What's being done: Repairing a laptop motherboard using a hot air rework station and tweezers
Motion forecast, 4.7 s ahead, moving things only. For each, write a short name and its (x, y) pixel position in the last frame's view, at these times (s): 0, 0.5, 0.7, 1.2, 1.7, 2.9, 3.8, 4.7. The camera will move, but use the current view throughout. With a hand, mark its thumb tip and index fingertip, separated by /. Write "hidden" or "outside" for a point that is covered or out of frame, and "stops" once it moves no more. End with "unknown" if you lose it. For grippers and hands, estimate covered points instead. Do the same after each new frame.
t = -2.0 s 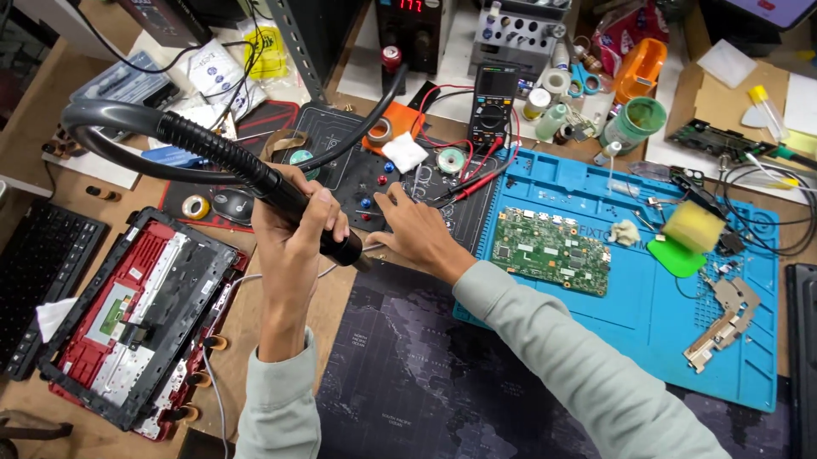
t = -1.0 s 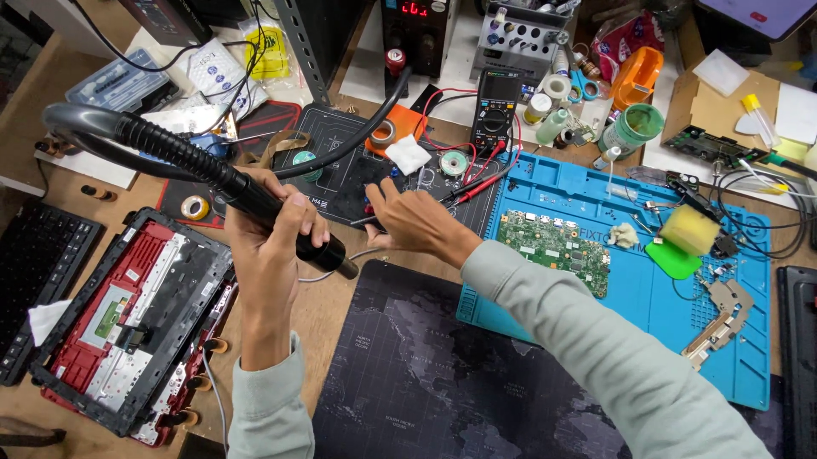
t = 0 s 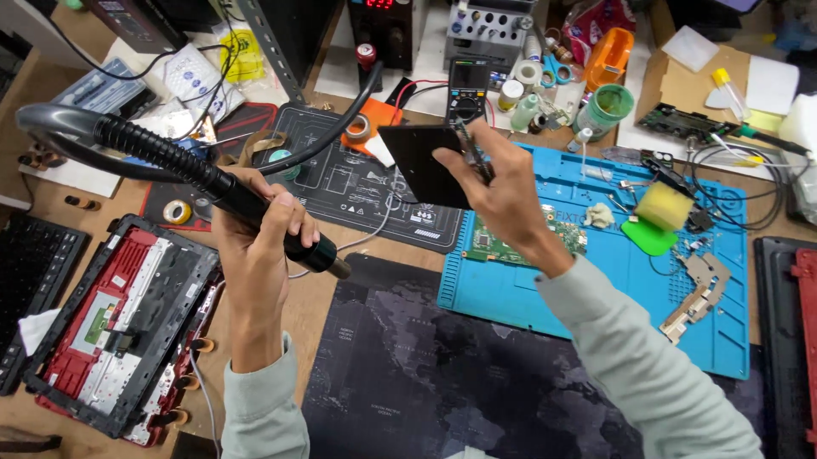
black hot air gun handpiece: (255, 209) (414, 206) (440, 209) (466, 215) (469, 211) (470, 212) (474, 205) (480, 208)
black PCB holder with colored knobs: (431, 163) (547, 298) (549, 304) (546, 297) (546, 294) (546, 294) (537, 290) (538, 276)
metal tweezers: hidden hidden (516, 338) (512, 328) hidden (600, 304) (592, 294) (595, 247)
left hand: (286, 192)/(264, 191) (452, 201)/(435, 198) (479, 203)/(461, 200) (504, 210)/(487, 207) (505, 208)/(489, 204) (507, 208)/(490, 204) (511, 201)/(495, 197) (513, 204)/(496, 203)
right hand: (435, 153)/(452, 153) (552, 310)/(538, 310) (545, 328)/(527, 322) (536, 318)/(518, 308) (543, 292)/(549, 262) (562, 336)/(586, 255) (560, 322)/(578, 259) (567, 267)/(577, 212)

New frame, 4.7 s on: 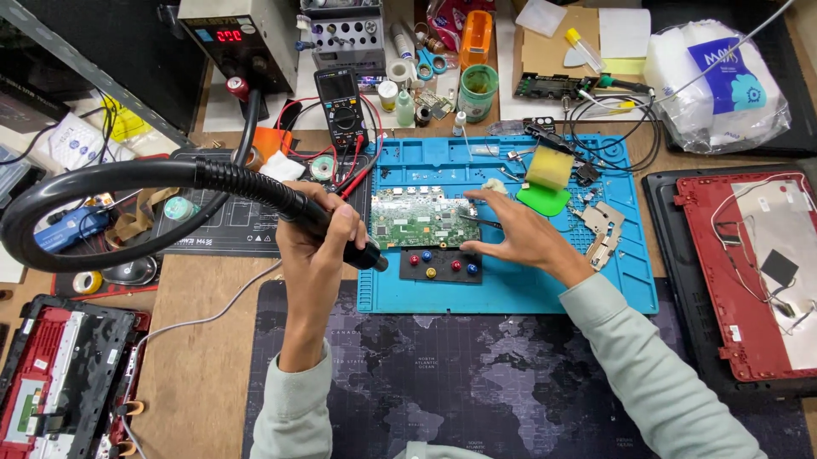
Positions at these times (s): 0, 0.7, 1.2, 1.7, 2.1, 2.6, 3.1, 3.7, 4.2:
black hot air gun handpiece: (317, 217) (353, 192) (415, 171) (392, 160) (390, 160) (403, 165) (409, 135) (399, 140) (385, 151)
metal tweezers: (486, 222) (493, 177) (504, 162) (478, 156) (484, 157) (487, 160) (479, 162) (476, 167) (495, 179)
left hand: (350, 205)/(332, 208) (383, 180)/(367, 183) (446, 164)/(439, 165) (425, 151)/(415, 156) (422, 151)/(412, 155) (436, 154)/(426, 160) (439, 120)/(426, 128) (428, 127)/(415, 135) (416, 135)/(402, 144)
right hand: (466, 247)/(463, 193) (504, 186)/(481, 177) (492, 166)/(494, 157) (468, 160)/(471, 150) (470, 160)/(473, 153) (473, 162)/(478, 153) (472, 164)/(475, 156) (469, 168)/(470, 161) (486, 183)/(490, 174)

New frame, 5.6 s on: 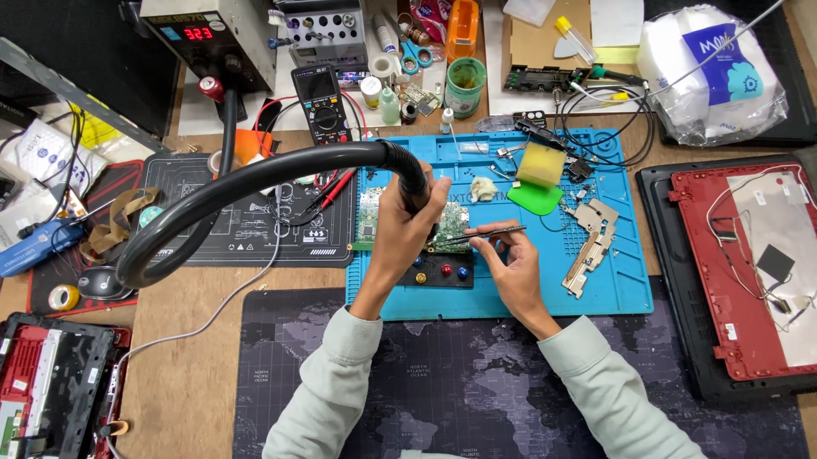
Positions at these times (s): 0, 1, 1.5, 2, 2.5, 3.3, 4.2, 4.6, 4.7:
left hand: (447, 183)/(439, 196) (452, 187)/(443, 204) (447, 186)/(440, 202) (453, 191)/(446, 205) (448, 191)/(438, 210) (440, 196)/(432, 213) (454, 184)/(441, 208) stops

